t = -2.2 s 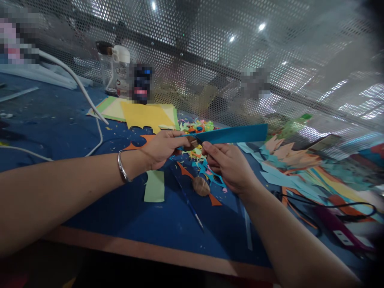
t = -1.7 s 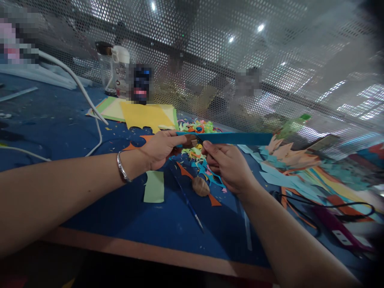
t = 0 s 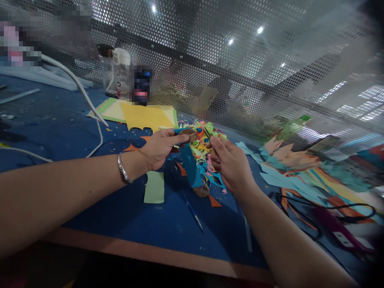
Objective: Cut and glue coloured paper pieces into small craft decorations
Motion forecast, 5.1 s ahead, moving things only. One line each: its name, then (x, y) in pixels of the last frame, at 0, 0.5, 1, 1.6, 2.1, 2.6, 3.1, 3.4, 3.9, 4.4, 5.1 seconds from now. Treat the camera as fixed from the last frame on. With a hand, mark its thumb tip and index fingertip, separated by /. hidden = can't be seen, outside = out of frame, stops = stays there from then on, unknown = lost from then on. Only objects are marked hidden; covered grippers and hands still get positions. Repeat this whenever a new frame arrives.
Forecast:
small dark scissors: (209, 136) (204, 143) (204, 142) (202, 142) (201, 143) (201, 143) (201, 144) (201, 144) (200, 145) (199, 146) (197, 149)
small brown round template: (188, 136) (194, 139) (194, 139) (192, 141) (190, 141) (191, 141) (192, 142) (192, 142) (190, 143) (189, 146) (187, 148)
small blue paper cutout: (182, 131) (189, 133) (189, 133) (186, 132) (186, 132) (186, 131) (186, 132) (187, 131) (187, 134) (186, 137) (181, 143)
left hand: (192, 137)/(194, 136) (199, 140)/(199, 139) (198, 140)/(199, 139) (194, 141)/(194, 140) (192, 142)/(185, 143) (192, 141)/(188, 143) (192, 143)/(188, 143) (193, 143)/(187, 144) (190, 146)/(190, 147) (189, 149)/(189, 151) (187, 151)/(183, 154)
right hand: (211, 135)/(210, 150) (206, 142)/(208, 154) (207, 142)/(210, 156) (205, 144)/(208, 157) (203, 143)/(206, 157) (203, 145)/(207, 157) (204, 145)/(206, 157) (203, 145)/(206, 158) (201, 146)/(207, 160) (200, 150)/(206, 160) (198, 152)/(203, 160)

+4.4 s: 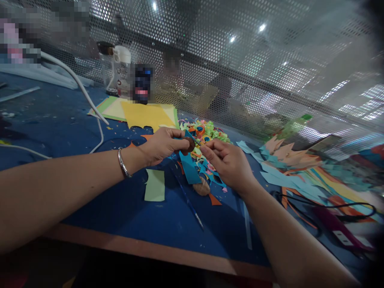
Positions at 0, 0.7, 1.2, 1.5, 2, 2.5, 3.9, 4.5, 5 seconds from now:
small dark scissors: (200, 145) (198, 147) (198, 148) (199, 148) (200, 146) (202, 145) (210, 141) (209, 141) (204, 140)
small brown round template: (189, 144) (187, 146) (187, 148) (188, 146) (189, 145) (191, 144) (194, 151) (193, 146) (193, 140)
small blue paper cutout: (187, 135) (181, 141) (182, 142) (183, 139) (183, 138) (185, 136) hidden (194, 140) (195, 131)
left hand: (189, 148)/(189, 150) (187, 149)/(184, 153) (186, 152)/(185, 153) (191, 151)/(189, 149) (192, 149)/(191, 150) (194, 148)/(189, 150) (202, 145)/(192, 150) (201, 148)/(191, 143) (198, 141)/(189, 139)
right hand: (201, 148)/(206, 158) (198, 150)/(203, 159) (199, 151)/(204, 160) (200, 150)/(205, 159) (201, 149)/(205, 158) (202, 148)/(207, 157) (201, 146)/(205, 150) (201, 145)/(204, 151) (207, 140)/(208, 155)

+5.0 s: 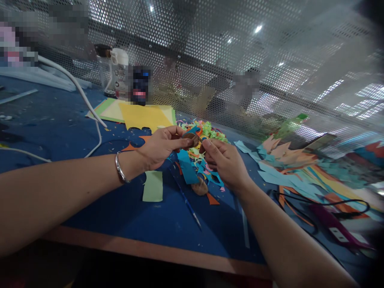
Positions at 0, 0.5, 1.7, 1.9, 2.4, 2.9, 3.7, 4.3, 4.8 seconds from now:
left hand: (195, 142)/(186, 139) (198, 146)/(192, 143) (192, 144)/(189, 143) (192, 144)/(190, 142) (191, 145)/(192, 143) (190, 146)/(192, 144) (189, 149)/(191, 148) (187, 150)/(188, 151) (187, 153)/(188, 152)
right hand: (204, 140)/(205, 155) (203, 142)/(208, 158) (203, 143)/(210, 159) (202, 143)/(210, 159) (201, 144)/(209, 160) (200, 144)/(208, 161) (199, 145)/(210, 162) stops

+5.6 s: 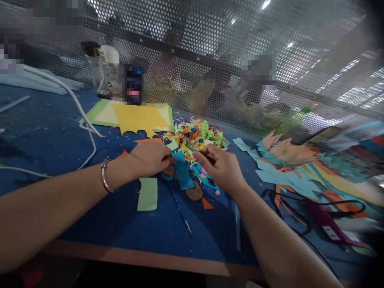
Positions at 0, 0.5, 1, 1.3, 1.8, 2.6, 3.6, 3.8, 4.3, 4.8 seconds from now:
small dark scissors: (199, 150) (204, 157) (202, 159) (200, 160) (199, 161) (201, 169) (204, 171) stops
small brown round template: (169, 170) (169, 169) (169, 168) (169, 167) (166, 168) hidden (162, 156) stops
orange paper with round cutouts: (144, 142) (144, 142) (144, 142) (144, 142) (144, 142) (144, 142) (144, 142) (149, 147) (148, 148) (146, 150)
right hand: (195, 154)/(204, 162) (192, 156)/(203, 162) (193, 159)/(201, 164) (189, 159)/(201, 166) (189, 164)/(203, 170) (193, 171)/(206, 177) (197, 172)/(208, 177) stops

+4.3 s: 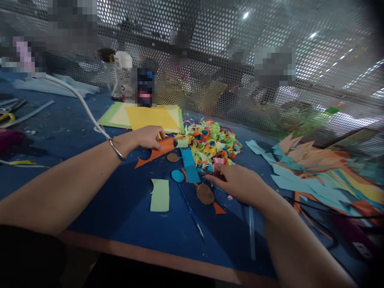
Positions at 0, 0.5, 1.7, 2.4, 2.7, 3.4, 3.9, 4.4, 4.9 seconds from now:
small dark scissors: (216, 175) (215, 176) (209, 175) (214, 185) stops
large brown round template: (205, 194) (205, 194) (205, 194) (206, 175) (205, 161) (204, 162) (203, 162) (202, 164) (202, 165)
orange paper with round cutouts: (159, 150) (157, 151) (163, 140) (189, 150) (200, 155) (203, 157) (200, 157) (201, 159) (201, 160)
left hand: (160, 149)/(162, 140) (155, 132)/(153, 125) (167, 140)/(166, 135) (191, 143)/(195, 144) (200, 150)/(209, 154) (201, 152)/(207, 154) (208, 164)/(211, 163) (202, 153)/(206, 161) (204, 156)/(206, 165)
right hand: (207, 175)/(219, 182) (207, 177)/(217, 182) (209, 178)/(219, 180) (206, 170)/(216, 173) (208, 155)/(215, 161) (207, 156)/(215, 157) (205, 159)/(211, 157) stops

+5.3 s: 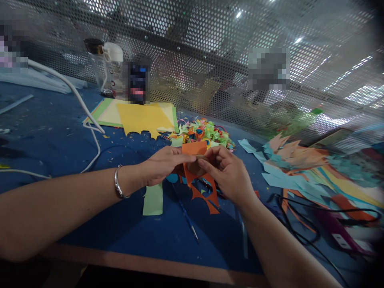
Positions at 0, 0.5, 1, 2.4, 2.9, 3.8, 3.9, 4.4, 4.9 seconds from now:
small dark scissors: (209, 186) (209, 186) (209, 186) (211, 168) (213, 169) (215, 157) (216, 151) (217, 155) (217, 158)
large brown round template: (196, 166) (196, 163) (195, 161) (191, 150) (196, 154) (196, 154) (196, 155) (198, 164) (197, 165)
orange paper with round cutouts: (196, 161) (196, 161) (195, 159) (191, 154) (196, 159) (196, 159) (196, 159) (198, 163) (198, 163)
left hand: (199, 158)/(200, 166) (196, 165)/(204, 165) (200, 163)/(202, 157) (194, 153)/(196, 145) (202, 158)/(201, 149) (201, 158)/(203, 148) (201, 159)/(201, 149) (204, 162)/(204, 160) (200, 151)/(197, 163)
right hand: (199, 160)/(206, 159) (199, 161)/(206, 157) (202, 159)/(209, 149) (213, 166)/(219, 171) (203, 163)/(201, 164) (210, 155)/(209, 154) (212, 150)/(215, 153) (201, 160)/(200, 159) (201, 162)/(200, 162)

